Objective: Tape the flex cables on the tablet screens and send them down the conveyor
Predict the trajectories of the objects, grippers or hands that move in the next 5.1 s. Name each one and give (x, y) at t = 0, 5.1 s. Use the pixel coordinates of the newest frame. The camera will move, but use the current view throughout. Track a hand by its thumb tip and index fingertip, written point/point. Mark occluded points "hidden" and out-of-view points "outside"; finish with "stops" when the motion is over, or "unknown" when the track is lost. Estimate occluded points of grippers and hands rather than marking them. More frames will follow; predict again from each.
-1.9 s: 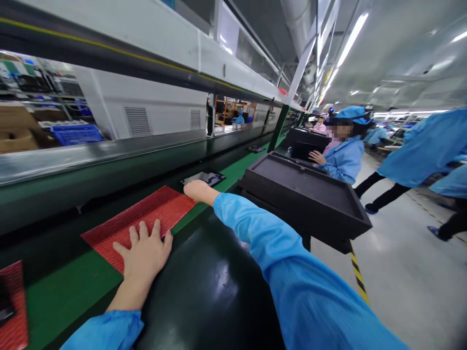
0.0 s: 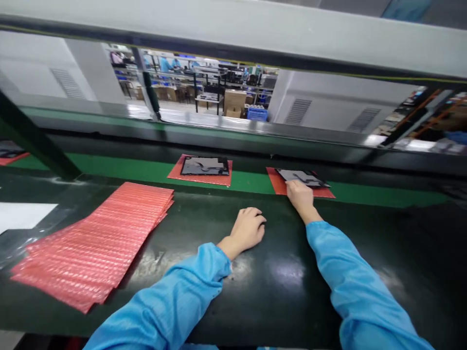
black tablet screen with flex cable: (302, 178) (195, 158)
red bubble-wrap sleeve: (98, 238) (260, 227)
right hand: (288, 185)/(285, 185) (288, 204)/(280, 214)

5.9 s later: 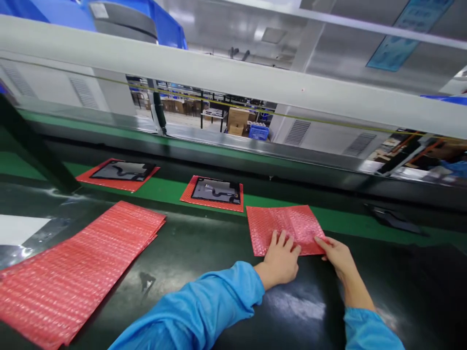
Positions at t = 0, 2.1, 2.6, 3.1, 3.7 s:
red bubble-wrap sleeve: (285, 228) hidden hidden (275, 204) (275, 204)
black tablet screen with flex cable: (394, 220) hidden hidden (347, 190) (284, 198)

